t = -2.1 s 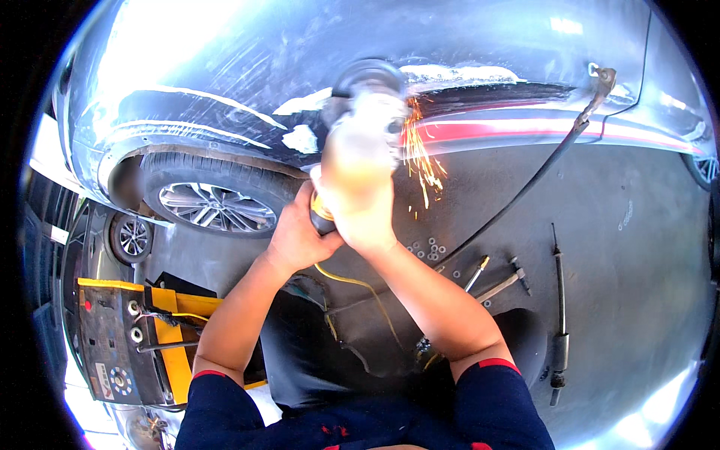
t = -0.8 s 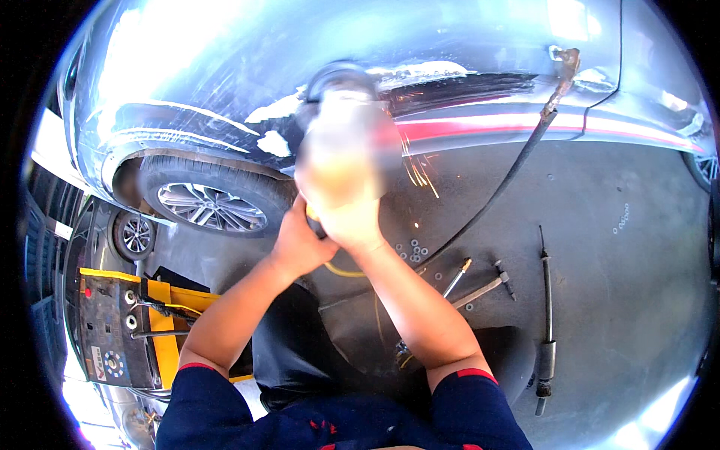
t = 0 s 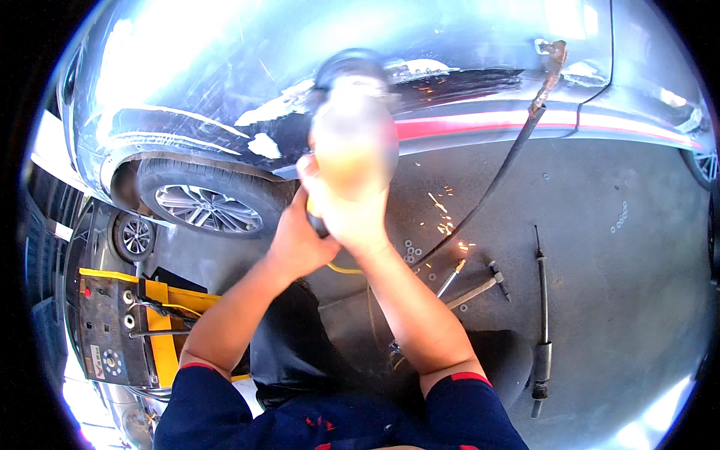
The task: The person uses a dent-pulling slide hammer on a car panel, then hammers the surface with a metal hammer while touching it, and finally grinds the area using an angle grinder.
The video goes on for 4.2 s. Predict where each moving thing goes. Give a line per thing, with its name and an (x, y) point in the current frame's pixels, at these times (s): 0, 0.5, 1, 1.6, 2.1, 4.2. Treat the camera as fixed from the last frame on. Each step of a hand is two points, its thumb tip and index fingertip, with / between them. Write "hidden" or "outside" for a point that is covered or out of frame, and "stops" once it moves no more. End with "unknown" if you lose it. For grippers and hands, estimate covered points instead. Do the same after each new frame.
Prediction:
yellow angle grinder: (348, 144) (373, 141) (397, 136) (343, 156) (351, 152) (266, 180)
left hand: (346, 226)/(327, 182) (364, 223)/(343, 172) (373, 218)/(351, 168) (363, 228)/(347, 179) (360, 231)/(344, 187) (299, 231)/(294, 201)
right hand: (308, 163)/(332, 140) (336, 158)/(357, 133) (356, 147)/(369, 133) (328, 161)/(346, 139) (317, 166)/(340, 144) (247, 198)/(275, 174)

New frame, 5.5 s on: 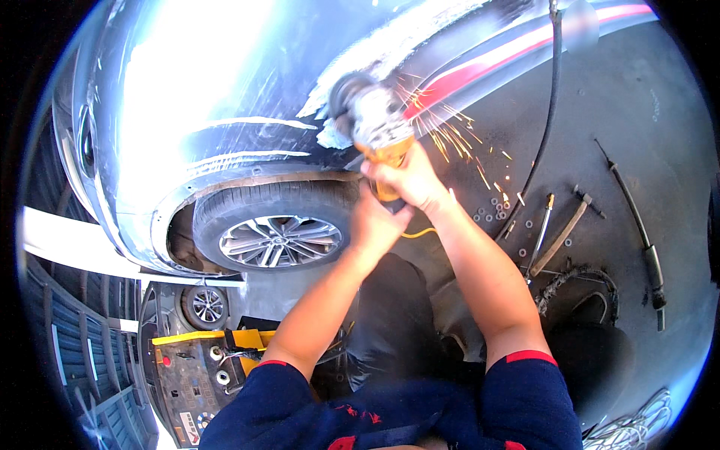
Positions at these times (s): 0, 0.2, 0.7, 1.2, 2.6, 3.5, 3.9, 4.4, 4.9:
yellow angle grinder: (386, 143) (394, 133) (378, 150) (419, 120) (396, 135) (403, 131) (410, 128) (396, 140) (427, 109)
left hand: (417, 203)/(380, 171) (417, 197)/(379, 168) (424, 200)/(384, 169) (433, 194)/(392, 164) (419, 205)/(381, 176) (426, 197)/(388, 176) (422, 199)/(387, 175) (426, 196)/(386, 168) (440, 181)/(399, 145)
right hand: (365, 170)/(367, 141) (369, 163)/(371, 137) (368, 171)/(368, 145) (391, 148)/(391, 130) (367, 168)/(374, 142) (378, 161)/(383, 138) (378, 155)/(380, 133) (378, 161)/(381, 130) (405, 131)/(407, 103)

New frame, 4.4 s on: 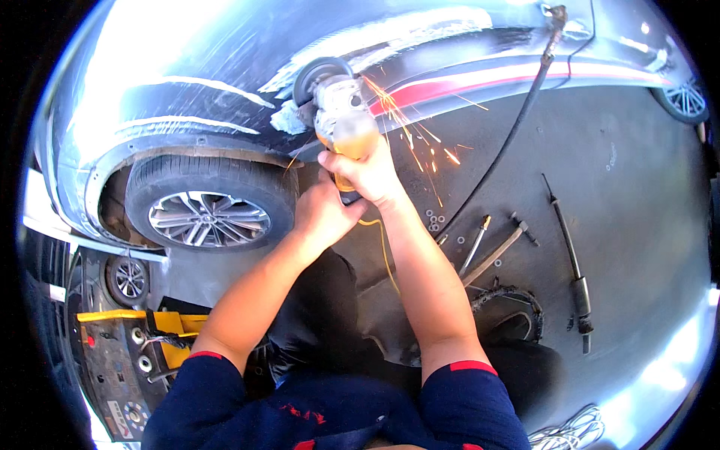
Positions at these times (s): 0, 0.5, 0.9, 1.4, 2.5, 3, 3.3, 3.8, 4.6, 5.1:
yellow angle grinder: (349, 136) (388, 112) (407, 102) (435, 91) (459, 85) (408, 102) (443, 99) (402, 111) (382, 120) (361, 143)
left hand: (366, 198)/(330, 163) (383, 185)/(349, 142) (392, 173)/(362, 136) (408, 161)/(380, 124) (435, 162)/(412, 117) (422, 173)/(407, 134) (434, 175)/(407, 134) (409, 182)/(384, 141) (390, 185)/(366, 146) (380, 198)/(345, 167)
right hand: (327, 154)/(337, 123) (363, 129)/(371, 102) (381, 114)/(390, 90) (408, 103)/(413, 83) (424, 95)/(430, 83) (392, 121)/(401, 99) (408, 111)/(415, 99) (373, 128)/(382, 109) (348, 136)/(358, 117) (336, 163)/(340, 138)

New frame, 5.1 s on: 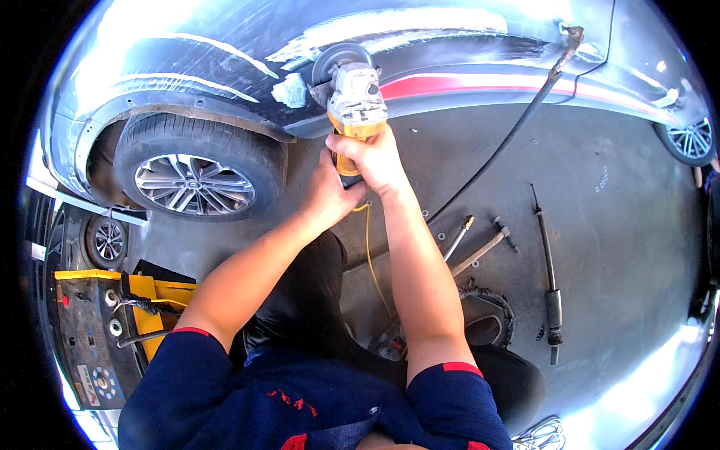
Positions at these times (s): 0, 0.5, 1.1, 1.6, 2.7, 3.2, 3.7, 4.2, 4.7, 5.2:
yellow angle grinder: (358, 125) (371, 118) (386, 121) (391, 119) (436, 105) (470, 95) (437, 102) (445, 96) (430, 98) (404, 104)
left hand: (369, 182)/(338, 147) (378, 174)/(350, 135) (400, 182)/(373, 148) (401, 188)/(374, 149) (426, 175)/(404, 132) (433, 161)/(417, 119) (428, 169)/(408, 122) (421, 164)/(403, 119) (410, 160)/(392, 114) (414, 161)/(391, 121)
right hand: (331, 141)/(339, 117) (345, 132)/(353, 105) (368, 136)/(373, 116) (377, 134)/(379, 119) (425, 116)/(423, 100) (453, 102)/(446, 89) (429, 111)/(429, 92) (426, 102)/(425, 93) (404, 109)/(413, 87) (381, 111)/(392, 93)

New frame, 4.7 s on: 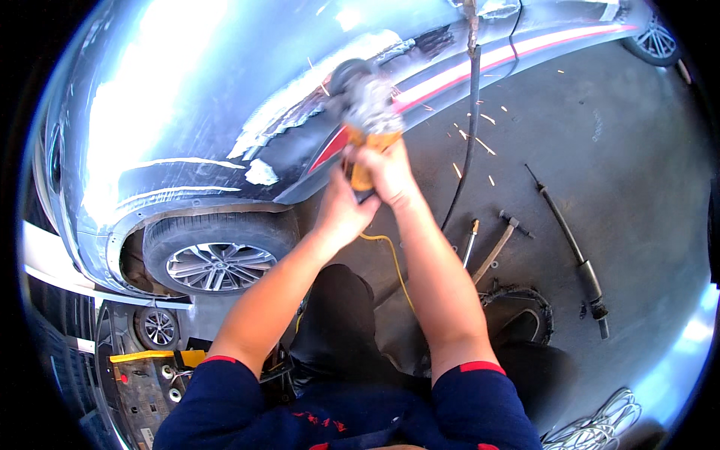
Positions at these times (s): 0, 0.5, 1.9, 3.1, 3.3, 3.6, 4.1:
yellow angle grinder: (372, 134) (353, 149) (300, 185) (331, 170) (298, 199) (311, 188) (390, 214)
left hand: (380, 195)/(350, 161) (385, 195)/(353, 166) (333, 233)/(304, 207) (353, 222)/(321, 202) (343, 230)/(309, 210) (338, 229)/(312, 209) (381, 300)/(374, 245)
right hand: (348, 156)/(352, 132) (330, 167)/(335, 146) (276, 209)/(280, 191) (306, 195)/(310, 175) (288, 221)/(289, 196) (289, 216)/(289, 192) (417, 215)/(397, 199)

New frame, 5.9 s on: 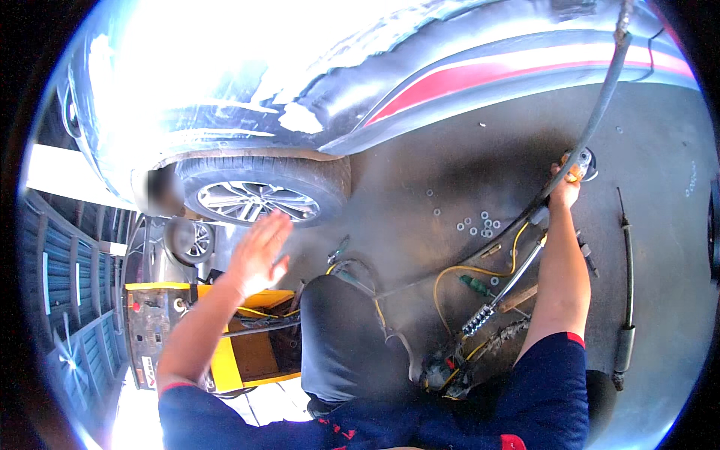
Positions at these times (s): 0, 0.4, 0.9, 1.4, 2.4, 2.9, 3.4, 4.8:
yellow angle grinder: (571, 174) (570, 181) (543, 197) stops
wooden-handled metal hammer: (538, 289) (538, 289) (553, 274) (545, 280) (341, 220) (357, 226) (355, 150) (342, 131)
left hand: (282, 257)/(287, 224) (332, 118)/(374, 84) (380, 131)/(422, 102) (289, 140)/(312, 101) (325, 109)/(360, 62) (364, 74)/(411, 28) (145, 40)/(132, 2) (144, 42)/(131, 4)
right hand: (554, 165)/(563, 169) (564, 177)/(577, 191) (547, 268)/(569, 275) (554, 267)/(561, 273) (401, 173)/(415, 151) (413, 167)/(418, 162) (338, 136)/(348, 128) (321, 123)/(341, 118)

